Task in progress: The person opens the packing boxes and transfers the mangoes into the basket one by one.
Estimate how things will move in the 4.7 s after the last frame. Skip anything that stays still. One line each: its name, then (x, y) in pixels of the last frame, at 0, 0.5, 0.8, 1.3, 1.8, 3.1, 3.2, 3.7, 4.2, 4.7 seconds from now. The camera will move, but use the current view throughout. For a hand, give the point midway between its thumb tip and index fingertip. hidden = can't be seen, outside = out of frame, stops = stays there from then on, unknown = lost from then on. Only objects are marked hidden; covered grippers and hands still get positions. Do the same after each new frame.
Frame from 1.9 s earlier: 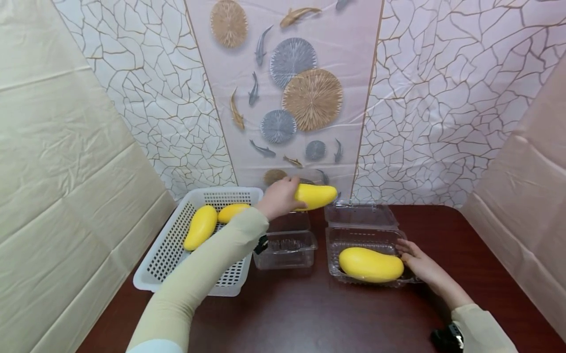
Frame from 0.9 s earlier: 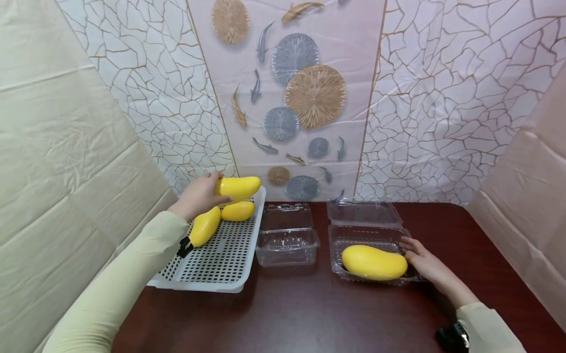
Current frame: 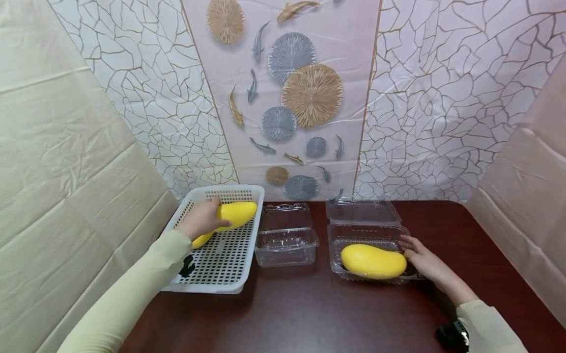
slender yellow mango: (233, 215) (233, 225) (233, 226) (233, 227) (235, 227) (231, 233) stops
left hand: (233, 214) (234, 220) (234, 220) (235, 224) (234, 222) (240, 205) (244, 199) (277, 194) (314, 198) (339, 204)

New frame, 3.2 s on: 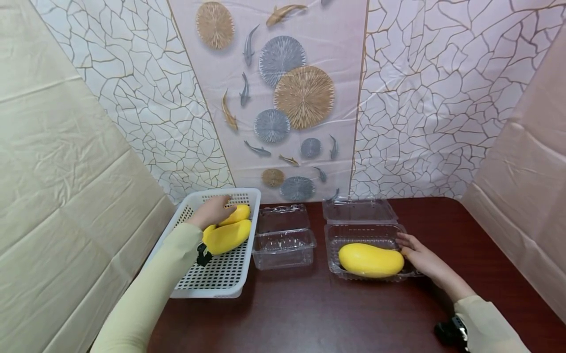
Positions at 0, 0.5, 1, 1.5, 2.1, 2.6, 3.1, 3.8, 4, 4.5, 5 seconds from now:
left hand: (240, 202) (273, 196) (309, 199) (334, 204) (354, 220) (368, 239) (371, 246) (372, 254) stops

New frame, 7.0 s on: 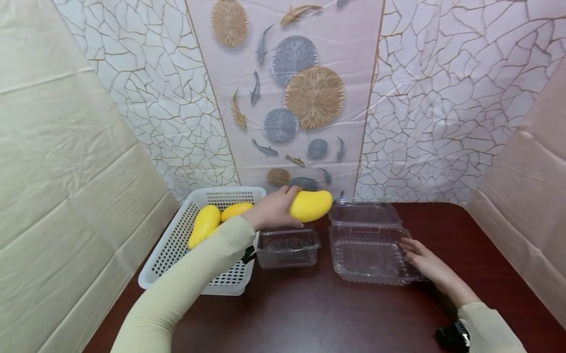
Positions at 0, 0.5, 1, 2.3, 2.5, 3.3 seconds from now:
large plump yellow mango: (306, 206) (262, 207) (225, 220) (219, 266) stops
left hand: (308, 206) (266, 208) (229, 222) (219, 263) stops

